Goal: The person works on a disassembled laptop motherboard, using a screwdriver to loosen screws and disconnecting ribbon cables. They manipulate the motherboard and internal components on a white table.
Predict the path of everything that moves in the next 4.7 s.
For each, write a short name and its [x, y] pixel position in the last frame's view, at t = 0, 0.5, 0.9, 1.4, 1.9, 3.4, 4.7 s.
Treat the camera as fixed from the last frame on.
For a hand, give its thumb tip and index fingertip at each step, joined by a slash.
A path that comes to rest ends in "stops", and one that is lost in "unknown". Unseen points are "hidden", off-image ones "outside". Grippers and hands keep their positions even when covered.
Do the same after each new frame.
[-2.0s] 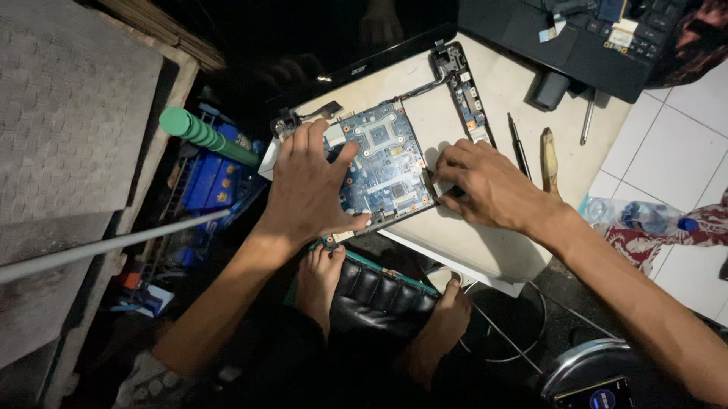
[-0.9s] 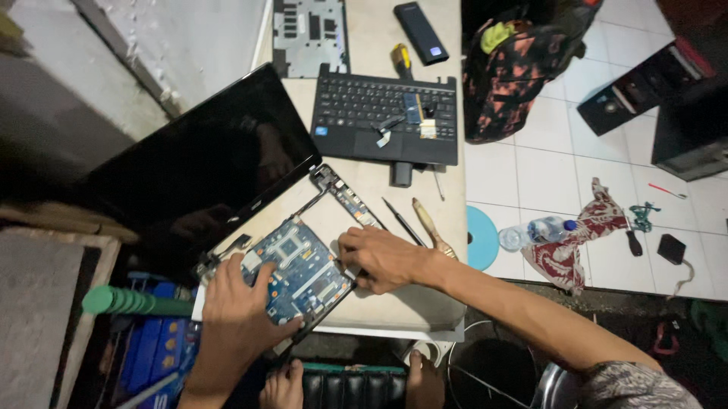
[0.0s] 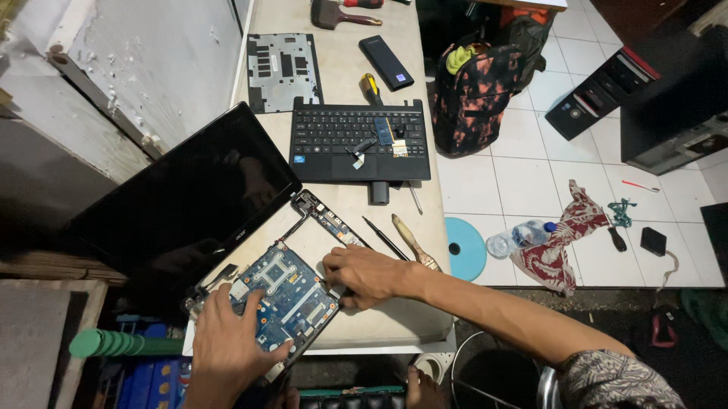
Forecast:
left hand: [289, 346]/[259, 292] [289, 345]/[259, 293] [289, 348]/[253, 298] [289, 347]/[252, 299] [288, 346]/[252, 302] [291, 343]/[260, 293] [287, 336]/[243, 295]
right hand: [344, 304]/[334, 291] [342, 304]/[333, 289] [341, 305]/[334, 290] [343, 303]/[340, 290] [344, 304]/[339, 291] [342, 305]/[318, 284] [333, 306]/[312, 284]

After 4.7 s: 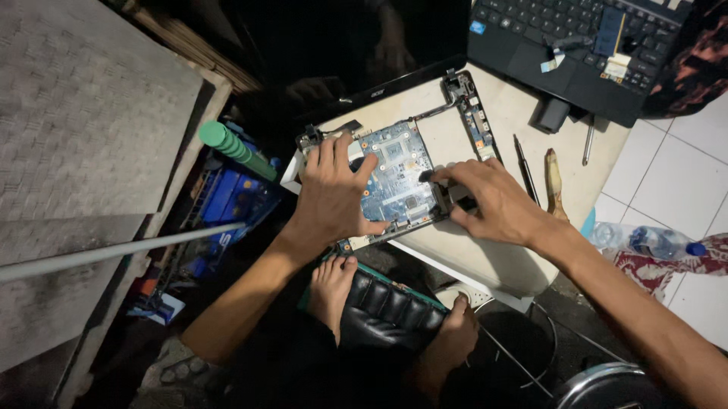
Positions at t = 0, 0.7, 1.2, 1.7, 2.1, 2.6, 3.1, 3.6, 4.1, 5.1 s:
blue laptop motherboard with fan: [381, 185] [374, 185] stops
left hand: [389, 218]/[369, 157] [318, 201]/[310, 199] [327, 213]/[303, 186] [331, 214]/[297, 163] [321, 201]/[297, 160] [322, 203]/[302, 162] [322, 201]/[295, 158] [313, 194]/[304, 172] [324, 198]/[322, 191] [324, 196]/[319, 187]
right hand: [448, 213]/[436, 180] [441, 208]/[452, 206] [438, 205]/[457, 207] [438, 207]/[455, 213] [386, 204]/[370, 137] [385, 190]/[376, 128] [366, 171]/[371, 134] [354, 163]/[354, 132] [363, 156]/[366, 114] [498, 209]/[471, 197]

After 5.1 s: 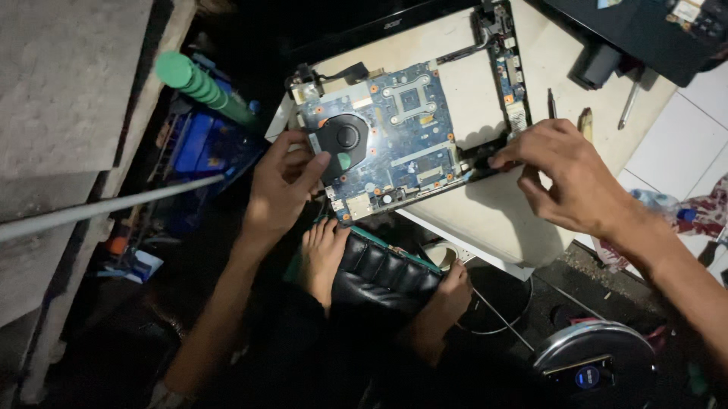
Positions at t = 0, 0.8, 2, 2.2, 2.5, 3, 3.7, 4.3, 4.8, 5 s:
left hand: [325, 157]/[319, 146] [332, 165]/[313, 150] [476, 167]/[458, 170] [464, 176]/[435, 176] [449, 181]/[449, 176] [448, 181]/[449, 175] [443, 184]/[442, 179] [443, 182]/[453, 173] stops
right hand: [526, 178]/[498, 163] [483, 175]/[480, 174] [483, 175]/[479, 173] [480, 176]/[477, 172] [477, 180]/[476, 176] [471, 185]/[467, 171] [493, 182]/[470, 177] [473, 183]/[463, 170] stops

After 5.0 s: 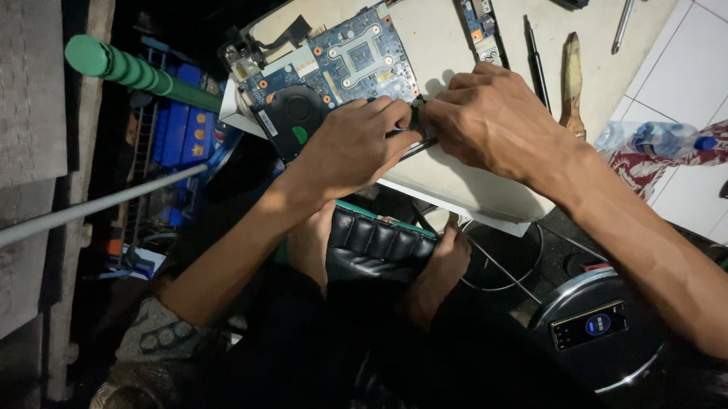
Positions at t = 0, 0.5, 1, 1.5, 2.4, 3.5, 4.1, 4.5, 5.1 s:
right hand: [440, 139]/[431, 122] [432, 143]/[436, 120] [436, 141]/[438, 117] [444, 133]/[430, 122] [438, 140]/[440, 133] [444, 133]/[434, 135] [429, 133]/[423, 118] [433, 125]/[432, 124] [435, 129]/[431, 113]

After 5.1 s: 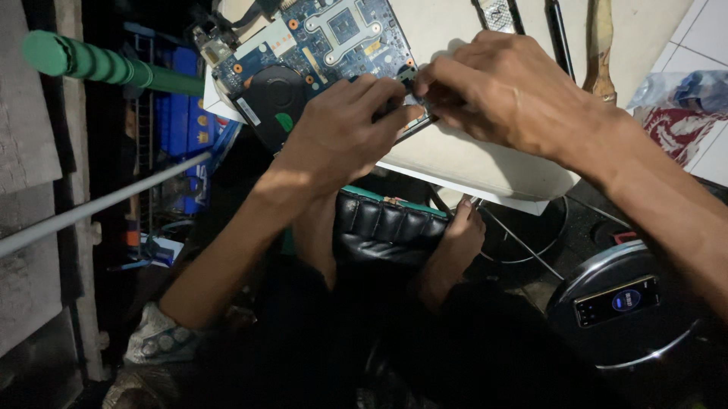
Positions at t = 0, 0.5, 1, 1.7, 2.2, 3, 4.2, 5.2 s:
left hand: [406, 118]/[416, 108] [411, 123]/[416, 107] [409, 122]/[413, 106] [405, 122]/[417, 104] [405, 123]/[412, 104] [430, 110]/[420, 101] [428, 105]/[422, 112] [402, 118]/[418, 102]
right hand: [435, 103]/[427, 85] [436, 108]/[429, 84] [435, 106]/[426, 81] [438, 110]/[426, 76] [438, 100]/[426, 81] [438, 109]/[428, 77] [449, 114]/[443, 101] [442, 116]/[453, 107]

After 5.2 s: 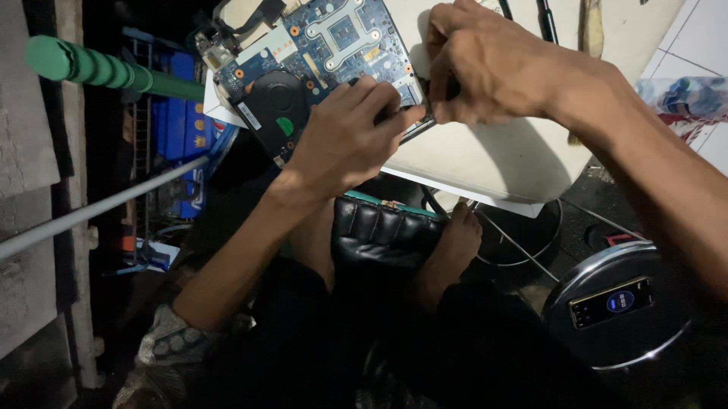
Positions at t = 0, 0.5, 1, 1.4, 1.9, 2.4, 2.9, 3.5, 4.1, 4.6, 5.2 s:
right hand: [440, 121]/[451, 112] [443, 111]/[447, 89] [447, 108]/[455, 98] [438, 103]/[453, 99] [440, 101]/[450, 105] [457, 110]/[440, 108] [444, 107]/[449, 106] [443, 119]/[438, 102] stops

